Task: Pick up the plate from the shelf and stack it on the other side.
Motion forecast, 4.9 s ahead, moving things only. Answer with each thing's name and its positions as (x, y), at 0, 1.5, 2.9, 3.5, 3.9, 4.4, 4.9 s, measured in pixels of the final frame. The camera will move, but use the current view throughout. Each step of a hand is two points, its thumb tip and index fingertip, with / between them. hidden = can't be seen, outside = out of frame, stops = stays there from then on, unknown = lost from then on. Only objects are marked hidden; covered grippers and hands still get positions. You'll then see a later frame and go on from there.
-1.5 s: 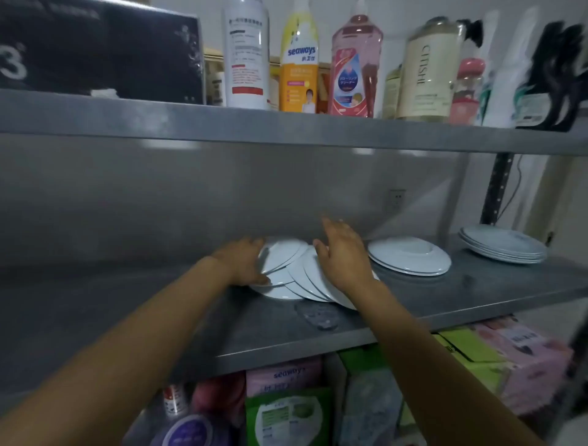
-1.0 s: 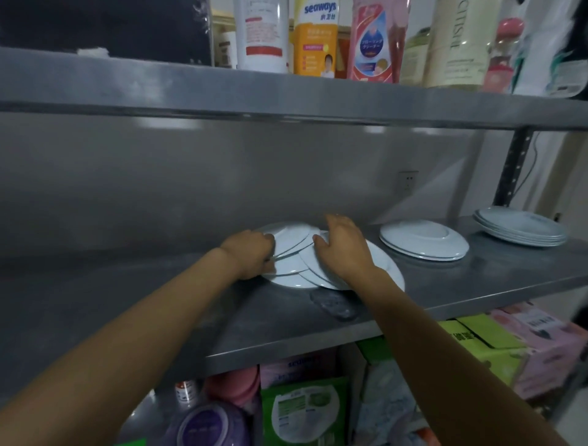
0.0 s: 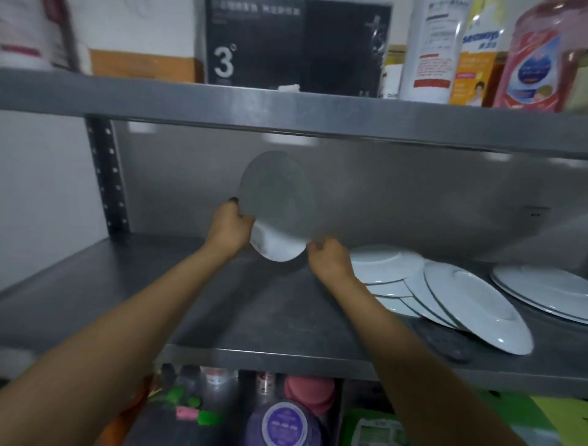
white oval plate: (277, 207) (216, 288) stops
white round plate: (478, 306) (478, 306) (476, 304) (520, 310) (517, 265) (391, 248) (349, 280)
left hand: (247, 216)/(249, 215) (234, 267)/(235, 237) (475, 341)/(491, 305) (495, 297)/(531, 283) (477, 251)/(480, 244) (340, 241)/(342, 247) (285, 251)/(278, 236)
right hand: (311, 242)/(314, 257) (288, 288)/(282, 303) outside/(587, 333) outside (546, 324)/(551, 311) (417, 286)/(417, 282) (393, 315)/(382, 316)

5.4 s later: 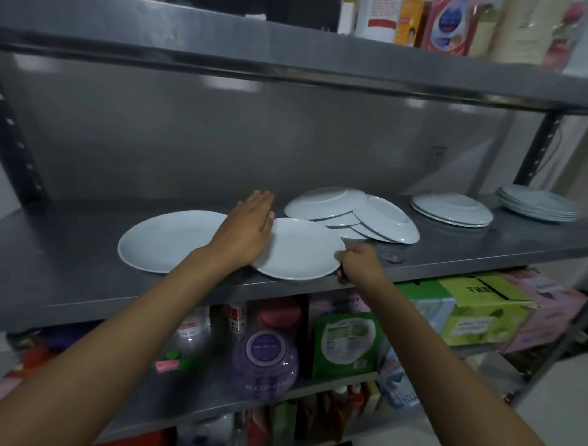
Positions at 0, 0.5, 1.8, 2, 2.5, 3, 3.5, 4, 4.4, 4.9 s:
white oval plate with lettering: (325, 202) (325, 202) (338, 202) (337, 201) (322, 184) (261, 153) (201, 184) (177, 228) (189, 238) (157, 244)
left hand: (270, 211)/(271, 192) (293, 212)/(291, 195) (334, 221)/(319, 208) (329, 215)/(319, 203) (294, 190)/(302, 176) (242, 167)/(244, 153) (169, 194)/(174, 189) (106, 183)/(103, 199) (145, 199)/(143, 198) (198, 202)/(198, 192)
right hand: (340, 257)/(335, 261) (342, 251)/(346, 266) (381, 216)/(377, 208) (378, 216)/(374, 210) (365, 210)/(360, 203) (291, 205)/(289, 182) (245, 222)/(230, 218) (220, 248)/(207, 242) (202, 276)/(191, 270) (237, 256)/(221, 236)

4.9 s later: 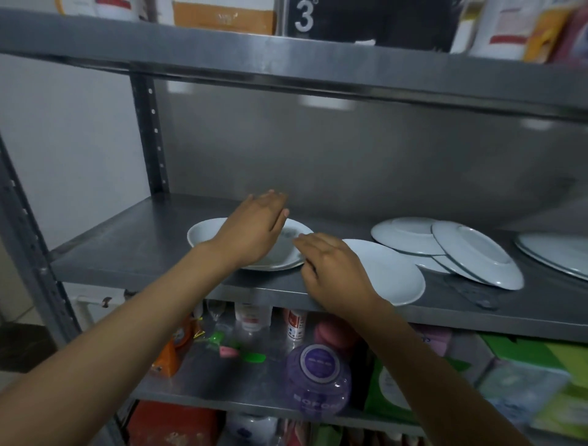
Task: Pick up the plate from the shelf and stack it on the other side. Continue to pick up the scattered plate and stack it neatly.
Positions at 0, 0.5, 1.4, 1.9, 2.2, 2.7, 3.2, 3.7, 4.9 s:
white round plate with lettering: (477, 254) (477, 254) (474, 254) (513, 254) (546, 225) (458, 217) (397, 251) (382, 271) (371, 272)
white oval plate: (408, 235) (408, 235) (408, 235) (408, 235) (408, 235) (408, 235) (408, 235) (408, 235) (436, 233)
left hand: (284, 209)/(285, 200) (414, 236)/(417, 221) (482, 277)/(489, 263) (482, 252)/(512, 244) (513, 225)/(525, 217) (452, 226)/(453, 219) (382, 226)/(361, 205) (354, 252)/(362, 219) (461, 259)/(455, 238)
right hand: (311, 265)/(299, 243) (465, 272)/(459, 253) (561, 318)/(555, 283) (565, 325)/(548, 314) (537, 307)/(537, 285) (498, 272)/(483, 255) (442, 292)/(431, 280) (414, 314)/(399, 300) (489, 275)/(483, 244)

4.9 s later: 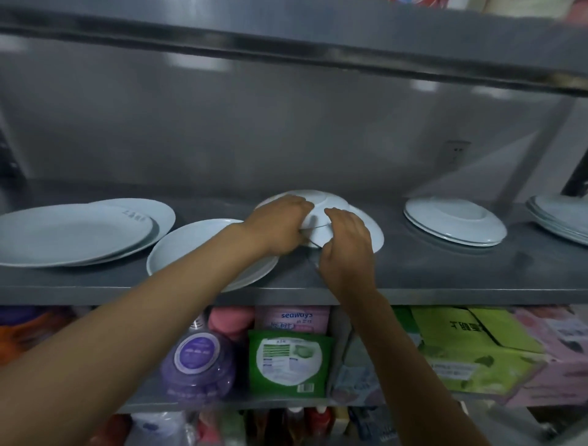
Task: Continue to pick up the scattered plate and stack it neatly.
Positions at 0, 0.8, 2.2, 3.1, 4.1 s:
white oval plate: (308, 206) (306, 204) (130, 170) (130, 214) (112, 216)
white round plate with lettering: (362, 227) (362, 227) (362, 227) (362, 227) (342, 226)
left hand: (306, 233)/(307, 210) (306, 220)/(306, 209) (39, 148)/(53, 175) (71, 178)/(87, 181) (336, 247)/(337, 227)
right hand: (333, 247)/(331, 215) (341, 233)/(343, 205) (161, 198)/(150, 197) (162, 228)/(132, 227) (379, 247)/(370, 220)

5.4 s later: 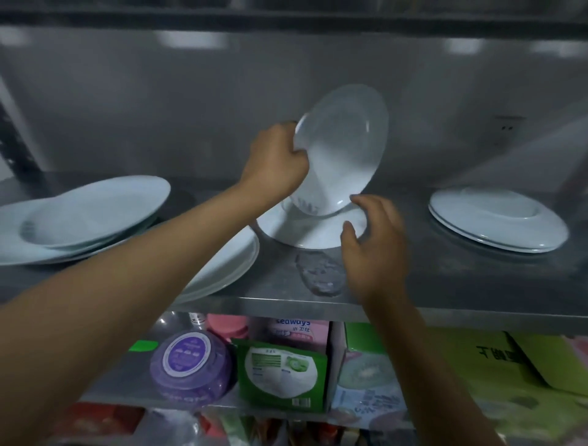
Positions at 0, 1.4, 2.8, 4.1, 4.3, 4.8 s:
white round plate with lettering: (338, 150) (207, 217) (202, 228) stops
white oval plate with lettering: (311, 225) (311, 225) (317, 220) (362, 239) (365, 256) (372, 262)
left hand: (296, 153)/(301, 151) (89, 172)/(107, 191) (274, 218)/(284, 188) (378, 283)/(364, 257) (373, 321)/(366, 276) (297, 318)/(327, 278)
right hand: (353, 225)/(352, 197) (227, 247)/(215, 246) (351, 244)/(348, 221) (427, 275)/(427, 257) (427, 292)/(427, 277) (450, 358)/(454, 336)

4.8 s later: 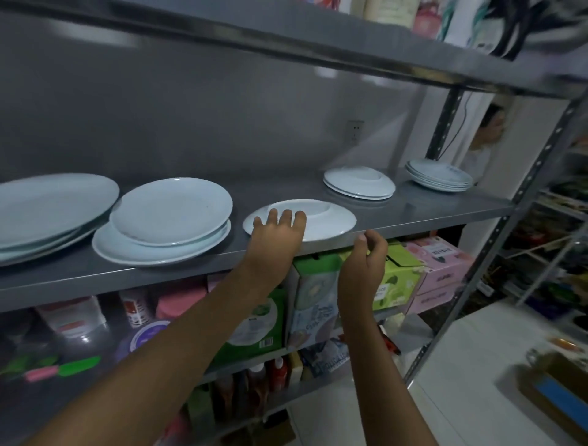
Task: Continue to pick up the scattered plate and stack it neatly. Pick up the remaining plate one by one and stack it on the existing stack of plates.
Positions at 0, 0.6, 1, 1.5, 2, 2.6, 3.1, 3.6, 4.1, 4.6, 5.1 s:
white oval plate with lettering: (300, 221) (262, 161) (130, 153) (6, 209) (13, 214) outside outside hidden hidden hidden hidden
white plate with lettering: (359, 180) (359, 180) (359, 180) (359, 180) (359, 180) (359, 180) (359, 180) (359, 180) (356, 182) (343, 172) (335, 144)
left hand: (273, 255)/(288, 223) (212, 172)/(221, 158) (18, 123)/(36, 147) outside outside outside (282, 176)/(273, 157) (371, 190)/(363, 175) (373, 197)/(367, 180) (345, 182)/(346, 166) (330, 151)/(332, 146)
right hand: (365, 237)/(363, 230) (272, 233)/(257, 208) (146, 210)/(120, 196) (34, 240)/(10, 248) (13, 252)/outside (115, 216)/(75, 177) (325, 202)/(314, 170) (402, 207)/(399, 190) (405, 207)/(400, 194) (403, 207)/(401, 194) (400, 203)/(402, 189)

